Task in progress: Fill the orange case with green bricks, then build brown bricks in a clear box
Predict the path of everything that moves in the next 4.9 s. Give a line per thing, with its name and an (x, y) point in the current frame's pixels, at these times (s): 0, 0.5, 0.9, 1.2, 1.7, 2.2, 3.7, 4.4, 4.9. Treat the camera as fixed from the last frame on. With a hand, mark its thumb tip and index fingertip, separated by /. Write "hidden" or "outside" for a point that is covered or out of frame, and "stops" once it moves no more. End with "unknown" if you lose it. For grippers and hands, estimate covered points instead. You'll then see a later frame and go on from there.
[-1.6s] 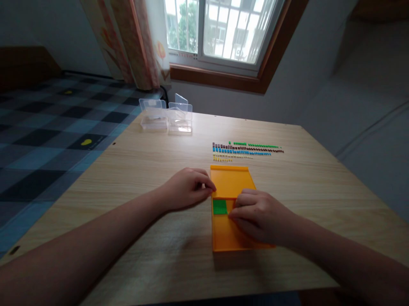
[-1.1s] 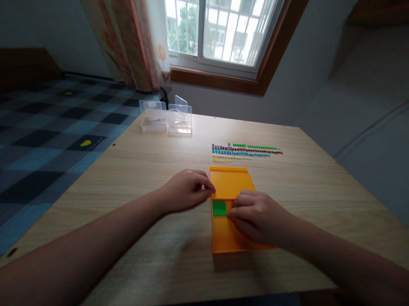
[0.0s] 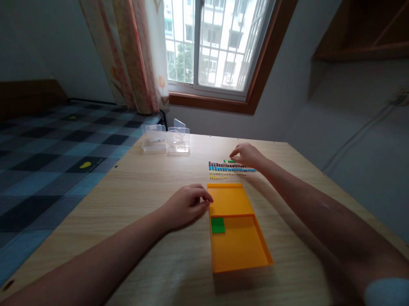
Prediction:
small green brick: (224, 162) (223, 161) (223, 161) (222, 162) (238, 212) (234, 229) (226, 220) stops
right hand: (232, 158)/(231, 158) (224, 161)/(226, 161) (221, 161)/(224, 158) (220, 159)/(223, 158) (238, 206)/(237, 211) (237, 227)/(235, 231) (234, 225)/(228, 228) (233, 226)/(229, 230) (244, 196)/(239, 199)

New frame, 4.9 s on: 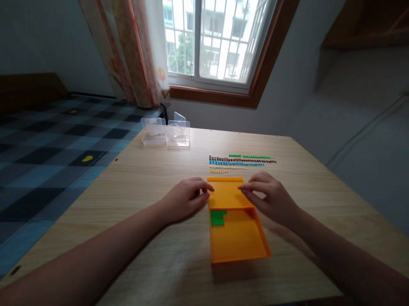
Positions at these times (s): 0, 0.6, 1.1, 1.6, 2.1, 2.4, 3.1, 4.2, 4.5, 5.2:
small green brick: (230, 156) (230, 156) (231, 156) (238, 177) (233, 222) (234, 224) (225, 216) stops
right hand: (243, 190)/(238, 192) (233, 152)/(232, 152) (230, 156)/(229, 155) (238, 178)/(236, 180) (236, 223)/(235, 229) (237, 223)/(236, 231) (234, 223)/(227, 228) (232, 220)/(228, 227) stops

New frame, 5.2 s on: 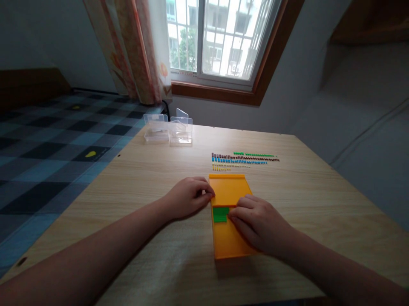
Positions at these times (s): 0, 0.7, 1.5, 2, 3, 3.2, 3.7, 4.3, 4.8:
small green brick: (235, 154) (235, 154) (231, 153) (228, 147) (235, 224) (231, 218) stops
left hand: (209, 196)/(213, 200) (207, 191)/(215, 189) (209, 191)/(215, 189) (210, 189)/(214, 192) (210, 195)/(214, 199) stops
right hand: (233, 216)/(232, 224) (246, 148)/(244, 149) (232, 152)/(231, 152) (229, 147)/(228, 148) (239, 222)/(240, 232) (237, 220)/(234, 227) (236, 219)/(233, 226) (234, 219)/(235, 228) (233, 216)/(234, 225)

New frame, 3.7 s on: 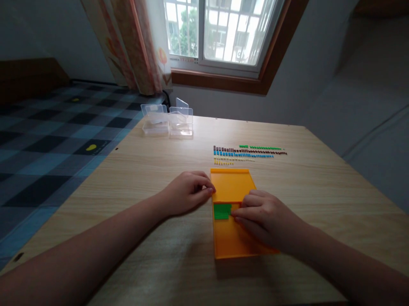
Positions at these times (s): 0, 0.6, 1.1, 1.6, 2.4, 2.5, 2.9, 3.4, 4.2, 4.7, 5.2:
small green brick: (240, 146) (240, 146) (240, 146) (240, 146) (237, 146) (237, 145) (230, 147) (230, 147) (238, 220) (236, 227) (229, 217)
left hand: (213, 191)/(215, 196) (212, 191)/(215, 196) (211, 191)/(213, 196) (209, 191)/(213, 195) (207, 188)/(216, 188) (207, 187)/(216, 187) (207, 188)/(215, 189) (207, 188)/(214, 191) stops
right hand: (238, 217)/(234, 223) (236, 216)/(237, 225) (235, 214)/(236, 222) (250, 143)/(247, 144) (237, 143)/(235, 143) (238, 141)/(236, 141) (238, 142)/(236, 142) (230, 146)/(229, 146) (239, 221)/(241, 230) (238, 228)/(240, 230) (237, 221)/(232, 228)

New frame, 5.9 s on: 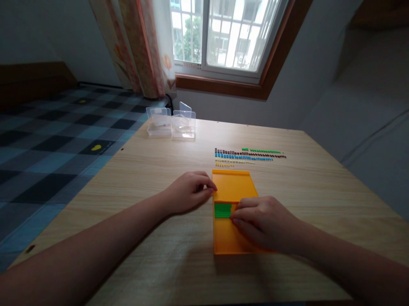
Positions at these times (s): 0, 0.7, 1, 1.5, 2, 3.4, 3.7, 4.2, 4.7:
small green brick: (247, 150) (247, 150) (247, 150) (247, 150) (247, 150) (246, 148) (254, 143) (241, 218) (238, 221)
right hand: (238, 220)/(238, 229) (244, 211)/(237, 216) (279, 155)/(272, 157) (268, 154)/(262, 148) (267, 135)/(265, 134) (245, 149)/(245, 147) (253, 146)/(251, 146) (242, 219)/(242, 223) (244, 222)/(240, 227)

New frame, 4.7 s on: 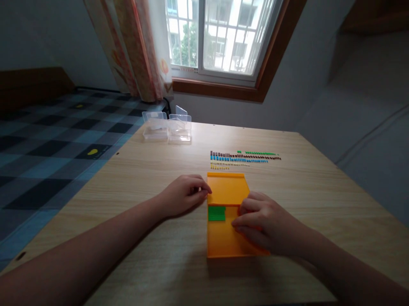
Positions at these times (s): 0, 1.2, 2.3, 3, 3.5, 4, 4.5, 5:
small green brick: (233, 224) (224, 211) (226, 216) stops
small green brick: (239, 152) (239, 152) (239, 152) (239, 152) (239, 152) (239, 152) (238, 150) (244, 191)
left hand: (205, 193)/(210, 197) (207, 195)/(212, 201) (208, 195)/(212, 200) (207, 195)/(212, 200) (203, 191)/(209, 195) (199, 182)/(202, 186) stops
right hand: (238, 225)/(235, 230) (233, 216)/(228, 220) (236, 219)/(230, 224) (236, 216)/(230, 221) (256, 163)/(250, 162) (239, 149)/(238, 148) (236, 151)/(236, 151) (243, 189)/(240, 192)

